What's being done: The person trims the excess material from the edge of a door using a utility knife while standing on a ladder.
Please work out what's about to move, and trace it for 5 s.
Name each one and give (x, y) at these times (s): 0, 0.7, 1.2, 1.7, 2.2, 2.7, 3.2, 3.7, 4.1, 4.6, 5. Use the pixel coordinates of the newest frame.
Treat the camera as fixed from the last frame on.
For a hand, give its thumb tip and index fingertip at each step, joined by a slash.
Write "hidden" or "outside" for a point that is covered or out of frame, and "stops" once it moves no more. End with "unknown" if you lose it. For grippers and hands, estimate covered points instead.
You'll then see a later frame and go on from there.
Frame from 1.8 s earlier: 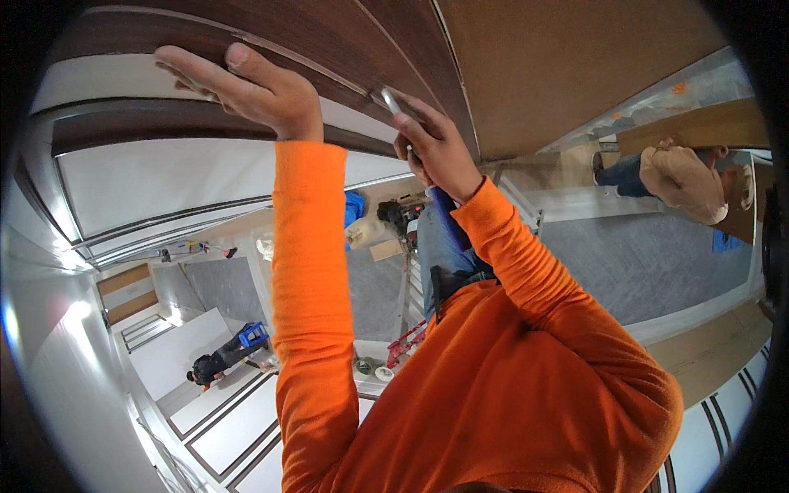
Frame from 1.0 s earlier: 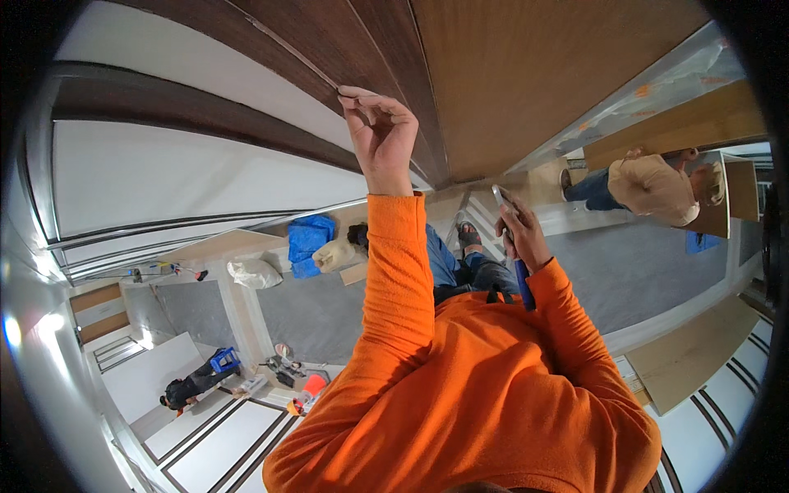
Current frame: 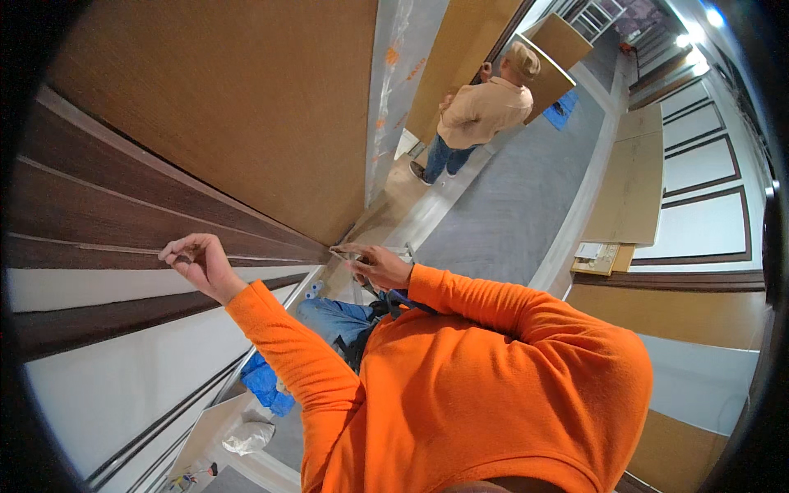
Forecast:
blue-handled chisel-like knife: (376, 281) (362, 277) (360, 277) (359, 279) (366, 278) (384, 278) (279, 273) (166, 275) (164, 280) (162, 290) (162, 280)
left hand: (163, 252)/(163, 257) (161, 253)/(156, 258) (179, 254)/(176, 246) (183, 259)/(180, 253) (196, 262)/(195, 254) (217, 273)/(217, 251) (116, 285)/(102, 281) (83, 234)/(72, 237) (85, 233)/(73, 237) stops
right hand: (346, 263)/(335, 249) (340, 272)/(329, 257) (339, 273)/(328, 256) (336, 276)/(327, 260) (342, 275)/(331, 258) (363, 268)/(351, 254) (234, 248)/(212, 221) (109, 251)/(97, 224) (110, 254)/(98, 225) (102, 254)/(96, 225) (103, 250)/(95, 225)

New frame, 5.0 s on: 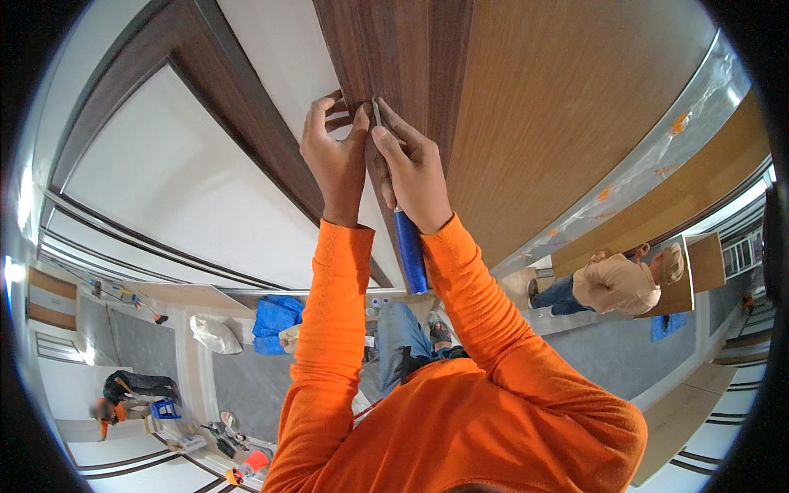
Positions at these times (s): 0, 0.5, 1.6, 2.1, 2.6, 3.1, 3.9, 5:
blue-handled chisel-like knife: (397, 201) (380, 208) (390, 198) (384, 200) (388, 204) (391, 196) (390, 195) (381, 194)
left hand: (362, 106)/(345, 99) (360, 112)/(341, 111) (356, 99)/(339, 101) (355, 100)/(340, 107) (360, 100)/(343, 111) (358, 92)/(343, 104) stops
right hand: (382, 134)/(378, 110) (367, 127)/(366, 106) (373, 125)/(372, 103) (369, 123)/(366, 100) (370, 128)/(369, 105) (374, 122)/(369, 101) (376, 120)/(370, 101) (368, 111)/(366, 92)

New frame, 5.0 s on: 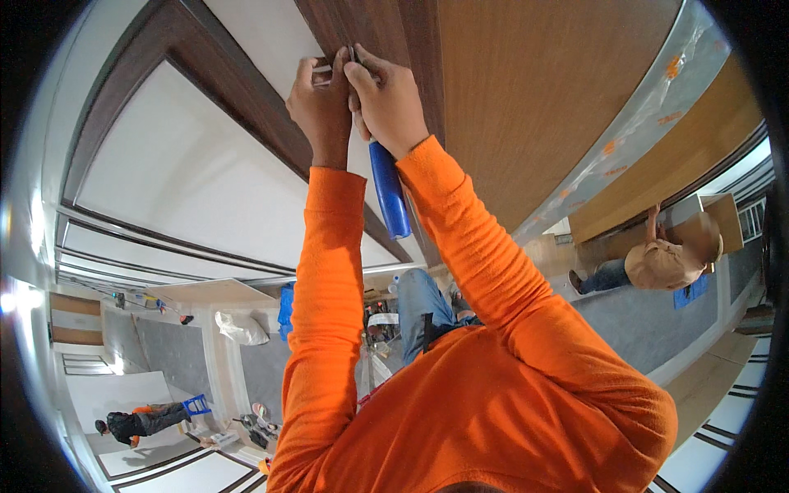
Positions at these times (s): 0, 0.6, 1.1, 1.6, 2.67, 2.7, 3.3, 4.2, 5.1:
blue-handled chisel-like knife: (375, 143) (434, 193) (481, 286) (493, 292) (430, 204) (419, 198) (360, 160) (402, 205) (375, 137)
left hand: (345, 53)/(328, 65) (367, 50)/(319, 36) (353, 56)/(350, 42) (343, 89)/(340, 79) (400, 393)/(391, 397) (409, 394)/(398, 398) (429, 384)/(402, 382) (420, 389)/(401, 387) (320, 71)/(292, 54)
right hand: (351, 66)/(349, 53) (417, 124)/(410, 105) (461, 248)/(453, 235) (474, 256)/(468, 242) (394, 174)/(377, 153) (383, 170)/(366, 148) (317, 146)/(300, 124) (374, 161)/(370, 139) (352, 71)/(347, 49)

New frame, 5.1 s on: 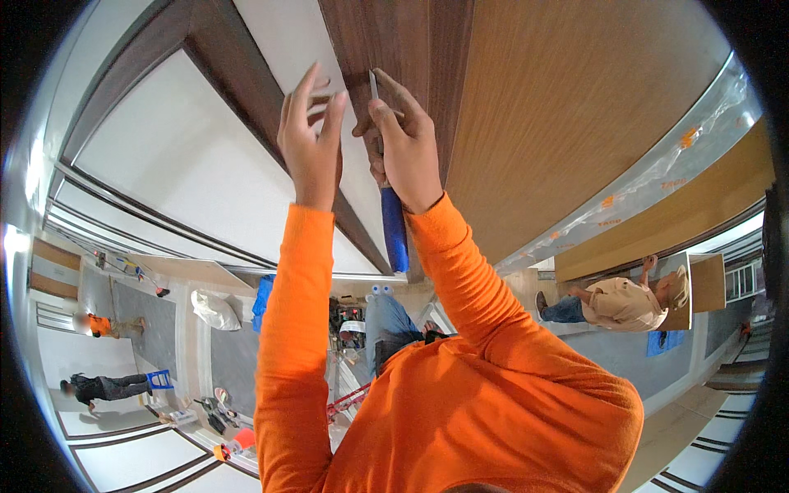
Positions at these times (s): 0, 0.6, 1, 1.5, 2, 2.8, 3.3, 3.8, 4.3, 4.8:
blue-handled chisel-like knife: (386, 176) (383, 181) (379, 181) (382, 175) (380, 168) (373, 164) (375, 174) (444, 329) (453, 321) (433, 258)
left hand: (344, 95)/(319, 70) (362, 75)/(341, 57) (366, 73)/(339, 54) (368, 69)/(339, 54) (365, 68)/(332, 50) (361, 61)/(335, 51) (366, 59)/(333, 49) (370, 75)/(322, 29) (374, 106)/(322, 68) (351, 98)/(312, 79)
right hand: (377, 105)/(375, 77) (375, 107)/(377, 82) (373, 99)/(367, 80) (374, 95)/(371, 75) (373, 92)/(370, 79) (366, 80)/(369, 75) (376, 89)/(374, 89) (438, 283)/(439, 271) (453, 290)/(445, 274) (427, 234)/(428, 200)

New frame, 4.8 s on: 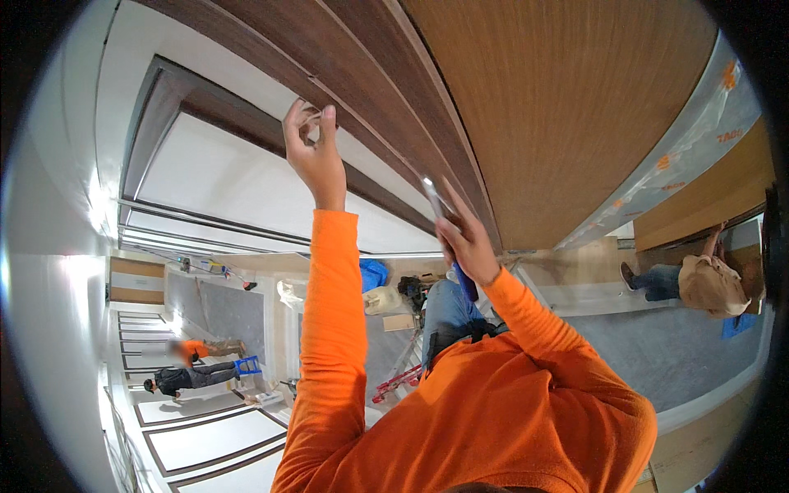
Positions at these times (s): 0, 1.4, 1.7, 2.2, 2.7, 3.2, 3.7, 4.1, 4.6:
blue-handled chisel-like knife: (452, 245) (381, 191) (381, 189) (380, 187) (372, 188) (391, 181) (379, 183) (374, 186) (378, 180)
left hand: (333, 111)/(300, 102) (339, 111)/(317, 97) (338, 103)/(321, 96) (337, 101)/(320, 95) (336, 101)/(317, 92) (336, 97)/(324, 95) stops
right hand: (442, 222)/(442, 187) (356, 135)/(353, 102) (355, 132)/(351, 104) (355, 130)/(351, 101) (349, 126)/(349, 96) (359, 126)/(352, 98) (353, 126)/(350, 100) (350, 128)/(347, 98) (348, 124)/(344, 95)

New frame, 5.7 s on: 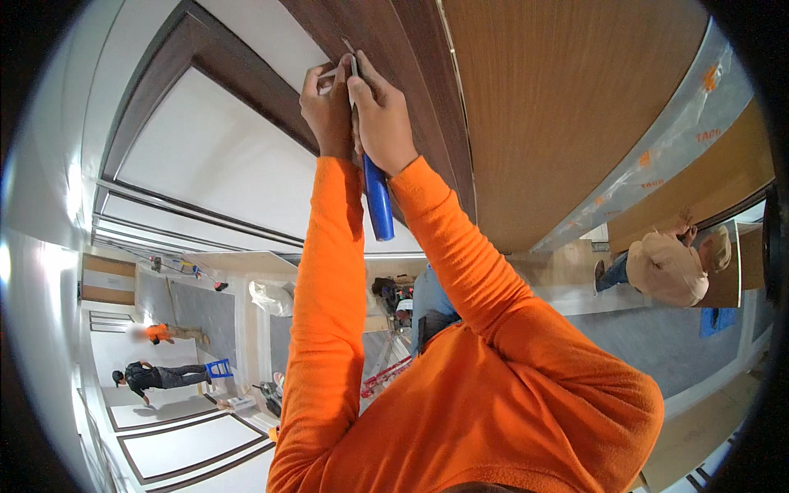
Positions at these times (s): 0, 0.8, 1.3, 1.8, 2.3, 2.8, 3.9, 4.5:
blue-handled chisel-like knife: (366, 150) (371, 147) (364, 148) (380, 143) (385, 143) (382, 147) (378, 143) (369, 141)

